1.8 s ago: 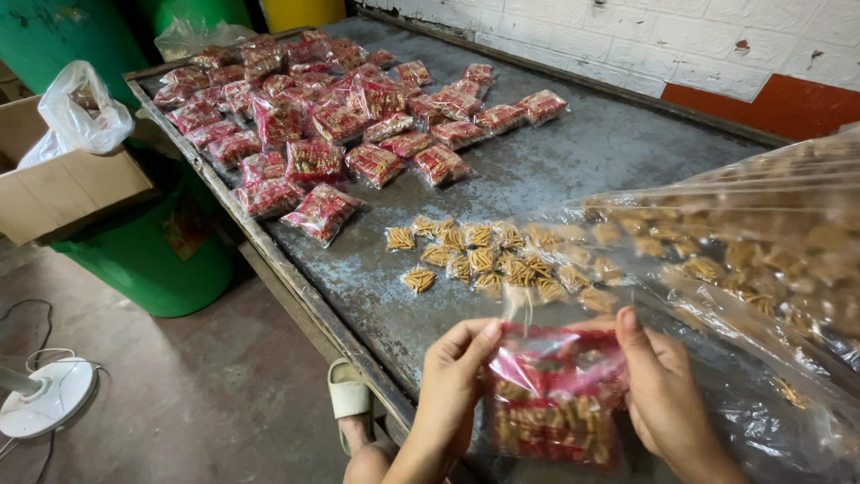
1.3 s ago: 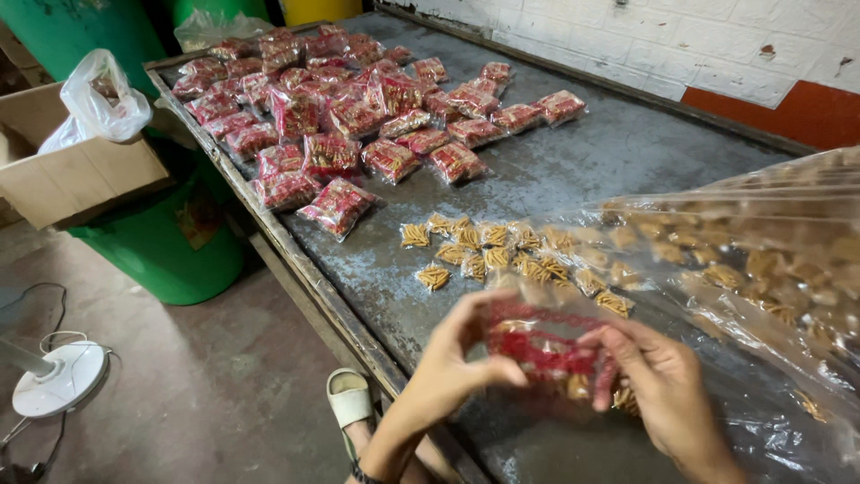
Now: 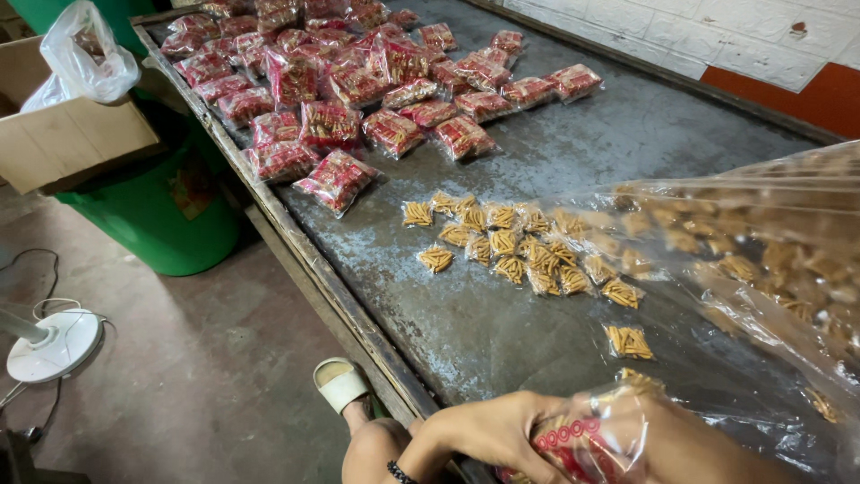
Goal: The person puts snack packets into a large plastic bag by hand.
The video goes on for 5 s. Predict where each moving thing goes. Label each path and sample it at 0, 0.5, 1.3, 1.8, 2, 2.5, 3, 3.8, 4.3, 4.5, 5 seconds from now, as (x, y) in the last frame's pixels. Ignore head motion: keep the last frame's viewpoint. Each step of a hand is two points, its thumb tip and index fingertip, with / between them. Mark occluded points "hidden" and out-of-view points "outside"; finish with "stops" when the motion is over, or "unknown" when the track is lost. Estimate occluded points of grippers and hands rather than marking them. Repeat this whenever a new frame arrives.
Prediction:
red printed snack bag: (575, 444) (570, 418) (551, 397) (569, 438) (574, 447) (581, 433) (579, 434) (581, 437) (550, 393) (543, 418) (557, 451)
left hand: outside/(591, 453) (557, 439)/(581, 385) (517, 326)/(511, 357) (552, 366)/(549, 395) (554, 393)/(551, 417) (552, 381)/(556, 403) (562, 392)/(570, 416) (561, 396)/(574, 413) (490, 360)/(502, 378) (501, 365)/(509, 384) outside/(545, 429)
right hand: (586, 478)/(583, 468) (736, 352)/(696, 286) (625, 362)/(618, 322) (675, 413)/(643, 405) (669, 434)/(653, 418) (693, 465)/(662, 370) (707, 453)/(676, 450) (693, 434)/(676, 390) (669, 439)/(620, 327) (596, 404)/(569, 382) (776, 400)/(744, 386)

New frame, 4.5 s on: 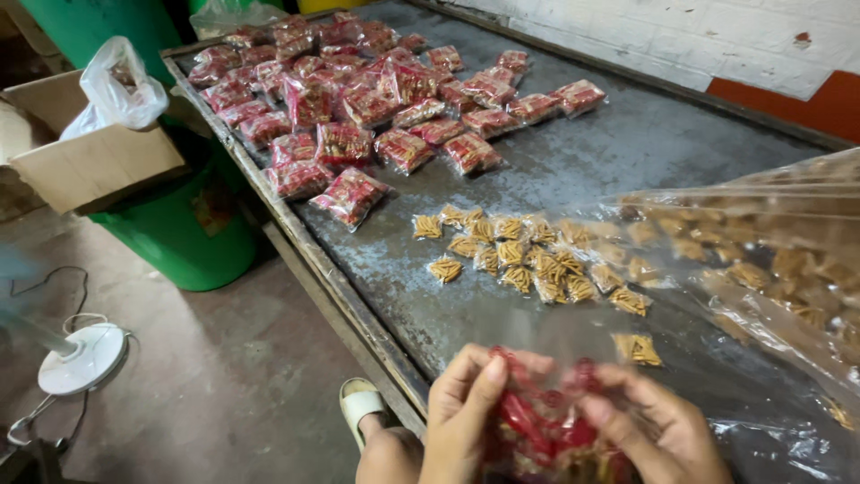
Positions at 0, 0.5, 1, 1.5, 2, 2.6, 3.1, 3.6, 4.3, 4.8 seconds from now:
red printed snack bag: (548, 423) (562, 455) (610, 482) (600, 474) (580, 462) (550, 400) (519, 335) (534, 351) (414, 163) (426, 168)
left hand: (505, 371)/(513, 389) outside/(551, 435) outside/(637, 426) outside/(632, 423) outside/(614, 470) (537, 396)/(540, 372) (507, 375)/(499, 365) (473, 364)/(488, 309) (397, 166)/(405, 196) (468, 228)/(463, 203)
right hand: (601, 410)/(576, 389) (779, 404)/(748, 392) outside outside outside/(639, 439) (585, 391)/(578, 383) (580, 368)/(576, 366) (581, 362)/(572, 375) (600, 341)/(601, 357) (583, 333)/(595, 357)

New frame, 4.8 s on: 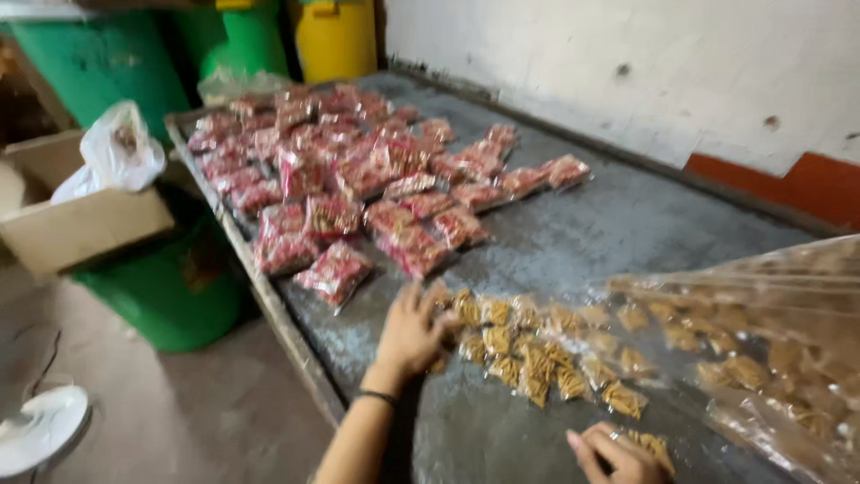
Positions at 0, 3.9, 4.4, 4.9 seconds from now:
large clear plastic bag of snack packets: (759, 339) (835, 415) outside (838, 414)
pile of small yellow snack packets: (524, 347) hidden (547, 452) (565, 462)
right hand: (575, 440)/(589, 469) outside outside outside

